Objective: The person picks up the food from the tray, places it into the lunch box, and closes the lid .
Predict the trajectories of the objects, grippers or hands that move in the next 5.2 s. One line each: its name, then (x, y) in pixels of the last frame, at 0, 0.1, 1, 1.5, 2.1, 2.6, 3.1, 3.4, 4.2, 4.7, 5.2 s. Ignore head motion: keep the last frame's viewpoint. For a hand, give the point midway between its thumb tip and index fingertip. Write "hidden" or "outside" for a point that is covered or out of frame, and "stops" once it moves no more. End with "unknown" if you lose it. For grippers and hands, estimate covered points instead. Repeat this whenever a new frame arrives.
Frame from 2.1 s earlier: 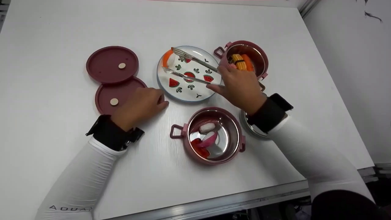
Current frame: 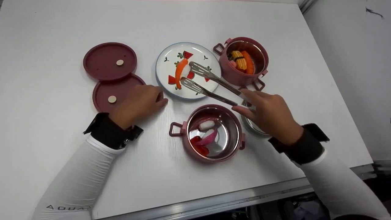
metal tongs: (225, 93) (236, 102) (255, 129) (255, 123) (296, 72) (293, 68) (287, 62) (283, 59) stops
orange and white toy sushi: (182, 72) (191, 80) (211, 118) (213, 121) stops
left hand: (165, 104) (165, 104) (165, 103) (164, 103) (164, 103) (163, 103) (164, 103) (164, 103) (115, 63) (90, 61) (85, 54)
right hand: (239, 104) (250, 113) (273, 139) (272, 132) (302, 89) (299, 81) (292, 77) (292, 67) stops

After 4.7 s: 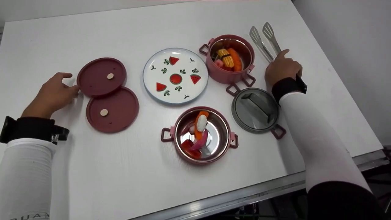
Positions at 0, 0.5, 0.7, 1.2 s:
maroon inner lid: (101, 77) (95, 76) (91, 76) (118, 79)
left hand: (81, 79) (76, 73) (71, 73) (99, 75)

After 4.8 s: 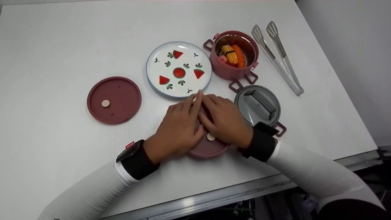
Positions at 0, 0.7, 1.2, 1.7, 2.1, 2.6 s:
left hand: (204, 108) (204, 108) (202, 108) (143, 89) (97, 95) (93, 87)
right hand: (200, 105) (199, 103) (201, 103) (199, 104) (199, 106) (212, 90)

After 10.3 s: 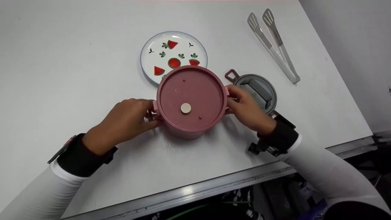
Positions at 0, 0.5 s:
left hand: (164, 120) (163, 85)
right hand: (220, 98) (220, 71)

